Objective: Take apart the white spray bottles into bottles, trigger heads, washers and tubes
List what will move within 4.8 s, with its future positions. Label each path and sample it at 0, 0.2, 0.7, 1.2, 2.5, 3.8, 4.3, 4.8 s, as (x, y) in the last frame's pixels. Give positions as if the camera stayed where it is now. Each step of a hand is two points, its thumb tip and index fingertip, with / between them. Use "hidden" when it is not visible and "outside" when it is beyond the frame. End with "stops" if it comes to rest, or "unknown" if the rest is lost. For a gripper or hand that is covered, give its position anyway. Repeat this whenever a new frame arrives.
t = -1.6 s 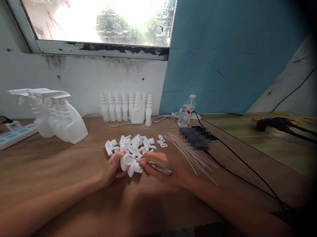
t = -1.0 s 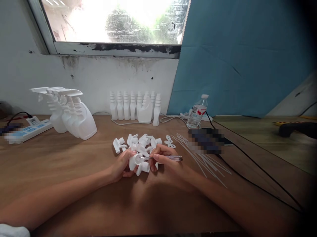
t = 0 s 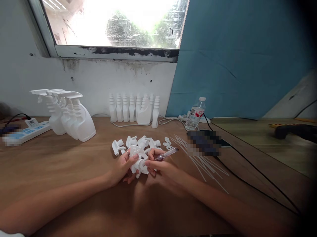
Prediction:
clear-handled screwdriver: (166, 154) (182, 141) (180, 139) (181, 137) (167, 102) hidden hidden (250, 68)
white trigger head: (137, 161) (127, 155) (125, 171) (119, 170) stops
white plastic bottle: (85, 125) (85, 125) (85, 125) (85, 125) (121, 121) (121, 103) (131, 112) (127, 114)
white trigger head: (72, 95) (72, 95) (72, 95) (72, 95) (154, 98) hidden hidden (224, 66)
small white washer: (143, 163) (152, 154) (167, 139) (166, 140) hidden hidden hidden hidden
left hand: (138, 155)/(139, 157) (132, 159)/(132, 154) (123, 175)/(134, 171) (100, 117)/(101, 110) (142, 107)/(142, 82) (119, 102)/(118, 102) (129, 111)/(127, 110) (119, 87)/(118, 86)
right hand: (146, 162)/(155, 162) (161, 143)/(168, 145) (169, 139)/(170, 139) (170, 136)/(169, 134) (146, 105)/(152, 101) unknown

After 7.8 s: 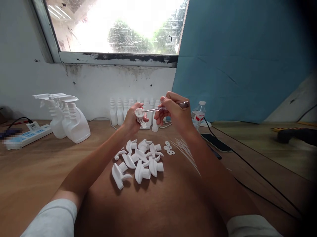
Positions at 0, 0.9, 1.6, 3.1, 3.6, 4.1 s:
clear-handled screwdriver: (171, 107) (167, 110) (156, 126) (181, 121) (197, 118) (185, 107)
white trigger head: (140, 115) (143, 121) (140, 121) (121, 140) stops
white plastic bottle: (78, 126) (78, 126) (78, 126) (78, 126) (78, 126) (93, 115)
white trigger head: (68, 99) (68, 99) (68, 99) (68, 99) (69, 99) (91, 88)
small white washer: hidden (148, 120) hidden (172, 145) stops
left hand: (145, 103)/(141, 110) (151, 114)/(148, 118) (146, 113)/(143, 117) (128, 136)/(127, 133) (72, 97)/(66, 94) (92, 90)/(89, 84)
right hand: (159, 99)/(168, 108) (154, 105)/(154, 114) (147, 128)/(142, 129) (171, 133)/(171, 133) (181, 129)/(177, 128) (168, 106)/(162, 104)

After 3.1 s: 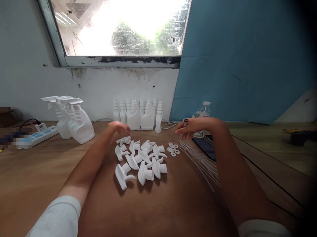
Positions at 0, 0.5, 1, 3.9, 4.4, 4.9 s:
clear-handled screwdriver: (185, 122) (201, 119) (188, 108) hidden hidden hidden
white plastic bottle: (83, 127) (83, 127) (97, 117) (121, 119) stops
white trigger head: (74, 102) (74, 102) (94, 91) hidden hidden hidden
left hand: (131, 137)/(130, 134) (77, 99)/(71, 96) (96, 93)/(94, 86) (121, 124)/(118, 122) (122, 124)/(119, 121) (110, 83)/(114, 88)
right hand: (174, 134)/(174, 135) (184, 130)/(180, 129) (171, 107)/(165, 105) unknown

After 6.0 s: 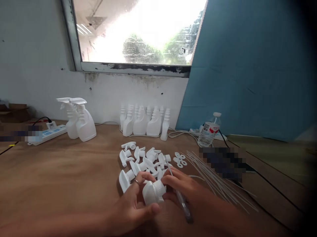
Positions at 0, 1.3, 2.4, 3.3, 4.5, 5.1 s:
clear-handled screwdriver: (181, 199) (197, 198) (196, 152) (190, 178) (173, 177) (169, 183)
white trigger head: (154, 192) (148, 196) (147, 195) (141, 191) (143, 195) (139, 192)
thin white dip tube: (196, 177) (213, 160) (211, 180) hidden hidden hidden
left hand: (159, 205)/(156, 185) (153, 189)/(157, 202) (146, 178)/(153, 189) (145, 175)/(147, 190) (148, 181)/(146, 198) (145, 181)/(144, 190)
right hand: (166, 190)/(167, 191) (174, 183)/(194, 188) (186, 151)/(187, 152) (178, 173)/(176, 187) (171, 176)/(169, 181) (165, 174)/(162, 180)

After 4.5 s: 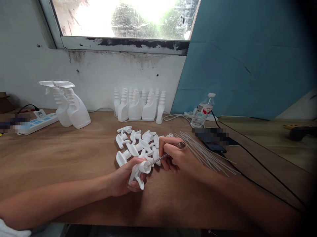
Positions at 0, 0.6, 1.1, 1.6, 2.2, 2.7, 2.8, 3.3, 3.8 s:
clear-handled screwdriver: (167, 153) (164, 158) (181, 168) (175, 160) (174, 164) (173, 187) (171, 190) (193, 153) (196, 132)
white trigger head: (140, 171) (136, 169) (142, 176) (142, 176) (139, 169) (137, 167) (137, 167) (142, 174) (150, 191)
small white washer: hidden hidden hidden hidden (143, 165) (141, 163) (142, 161) (164, 133) (172, 135)
left hand: (144, 159)/(143, 173) (142, 159)/(141, 167) (148, 163)/(146, 172) (149, 163)/(146, 171) (144, 158)/(142, 166) (142, 157)/(139, 170) (143, 156)/(140, 169) (147, 159)/(148, 171) (152, 201)/(162, 188)
right hand: (166, 152)/(164, 156) (161, 151)/(158, 157) (176, 163)/(171, 174) (171, 157)/(168, 165) (169, 160)/(164, 166) (161, 185)/(147, 177) (158, 187)/(146, 179) (179, 144)/(167, 140) (182, 127)/(174, 132)

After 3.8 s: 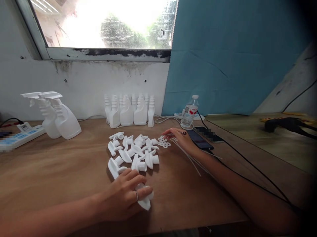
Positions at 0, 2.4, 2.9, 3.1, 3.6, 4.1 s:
clear-handled screwdriver: (183, 133) (184, 132) (183, 133) (183, 133) (183, 133) (178, 120)
white trigger head: (144, 197) (133, 186) stops
white plastic bottle: (68, 123) (72, 124) (81, 126) (81, 126) (81, 127) (73, 125)
white trigger head: (51, 96) (55, 97) (67, 98) (67, 98) (66, 98) (78, 91)
white spray bottle with trigger: (50, 122) (58, 121) (69, 121) stops
left hand: (145, 207)/(154, 192) (59, 112)/(57, 118) (70, 111)/(68, 119) (71, 111)/(70, 120) (46, 99)/(43, 96) (72, 91)/(69, 84)
right hand: (170, 129)/(164, 135) (170, 128)/(166, 136) (170, 129)/(166, 136) (169, 129)/(166, 137) (169, 129)/(165, 137) (165, 116)/(161, 123)

